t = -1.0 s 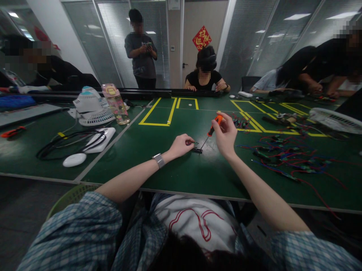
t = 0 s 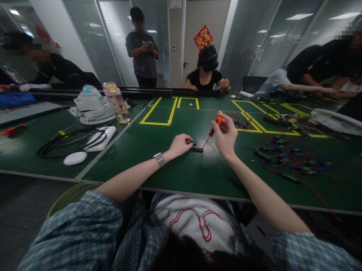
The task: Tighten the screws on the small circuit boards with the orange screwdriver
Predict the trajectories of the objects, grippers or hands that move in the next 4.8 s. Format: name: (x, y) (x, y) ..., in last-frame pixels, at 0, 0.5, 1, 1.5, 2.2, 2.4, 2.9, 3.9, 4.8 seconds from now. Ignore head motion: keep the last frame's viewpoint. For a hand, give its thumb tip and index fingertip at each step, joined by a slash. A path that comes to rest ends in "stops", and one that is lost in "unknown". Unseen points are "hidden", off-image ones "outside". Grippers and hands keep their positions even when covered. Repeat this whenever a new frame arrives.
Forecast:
orange and black screwdriver: (213, 130) (214, 130) (214, 130) (213, 130) (217, 130) (218, 129) stops
left hand: (192, 144)/(193, 142) (192, 144)/(193, 142) (192, 144)/(193, 142) (192, 144)/(193, 142) (193, 144)/(194, 143) (192, 144)/(193, 143) (193, 143)/(194, 141) (198, 151)/(199, 149) (195, 152)/(200, 151)
right hand: (213, 123)/(216, 116) (214, 122)/(218, 115) (215, 121)/(219, 115) (214, 122)/(217, 116) (219, 120)/(222, 117) (220, 119)/(224, 116) (222, 118)/(226, 116) (224, 118)/(227, 116) (225, 117)/(229, 115)

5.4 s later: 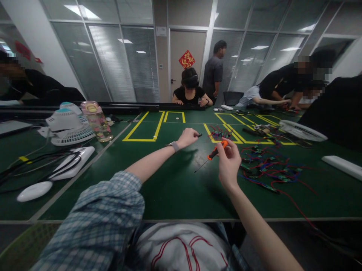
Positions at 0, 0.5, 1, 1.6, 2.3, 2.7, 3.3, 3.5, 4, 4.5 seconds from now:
orange and black screwdriver: (213, 154) (220, 151) (215, 151) (214, 154) stops
small circuit board with wires: hidden hidden hidden hidden hidden hidden (247, 157) (248, 157) (242, 148) (228, 143)
left hand: (196, 137)/(199, 136) (203, 132)/(205, 131) (210, 131)/(211, 132) (228, 138)/(228, 130) (249, 166)/(244, 163) (245, 170)/(247, 167) (247, 160)/(245, 157) (248, 159)/(248, 158) (236, 146)/(243, 147) (225, 143)/(229, 143)
right hand: (219, 143)/(222, 139) (223, 145)/(230, 139) (216, 151)/(222, 140) (214, 154)/(218, 142) (210, 155)/(216, 142) (210, 156)/(216, 143) (211, 155)/(216, 143) (212, 155)/(217, 142) (210, 155)/(215, 143) (209, 156)/(214, 144)

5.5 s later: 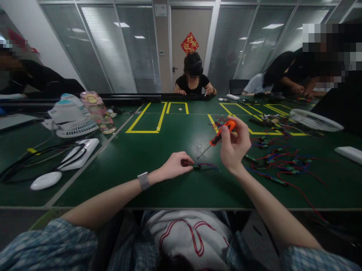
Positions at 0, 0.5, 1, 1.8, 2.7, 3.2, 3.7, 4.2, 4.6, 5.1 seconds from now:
orange and black screwdriver: (217, 138) (208, 143) (206, 144) (205, 146) (199, 145) (201, 145) (201, 144) (199, 144) (202, 145) (203, 147)
right hand: (222, 128)/(226, 119) (209, 134)/(211, 126) (206, 135)/(209, 128) (204, 138)/(208, 130) (193, 138)/(198, 131) (202, 136)/(203, 132) (201, 135)/(201, 131) (203, 135)/(200, 129) (208, 132)/(205, 131) (208, 133)/(207, 131)

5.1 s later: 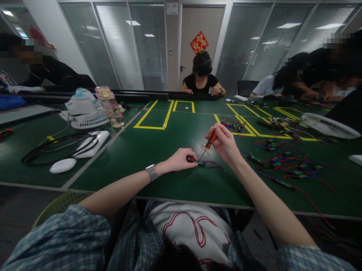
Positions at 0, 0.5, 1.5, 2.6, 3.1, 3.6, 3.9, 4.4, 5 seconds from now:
orange and black screwdriver: (209, 143) (208, 141) (209, 141) (210, 140) (210, 142) (206, 142) (202, 139) (204, 142) (202, 144)
right hand: (216, 129)/(214, 128) (215, 128)/(213, 128) (220, 125)/(216, 127) (222, 125)/(218, 126) (220, 127)/(218, 130) (213, 127)/(209, 130) (205, 122)/(201, 127) (201, 131)/(200, 130) (202, 135)/(199, 134)

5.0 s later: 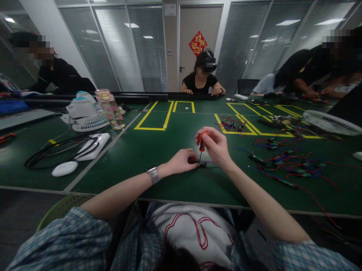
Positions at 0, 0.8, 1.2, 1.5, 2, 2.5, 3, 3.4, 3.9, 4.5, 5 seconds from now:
right hand: (202, 135)/(199, 134) (208, 130)/(203, 130) (207, 131)/(208, 129) (209, 130)/(207, 128) (211, 131)/(205, 129) (208, 133)/(202, 127) (209, 132)/(206, 131) (212, 130)/(206, 127) (213, 130)/(210, 131) stops

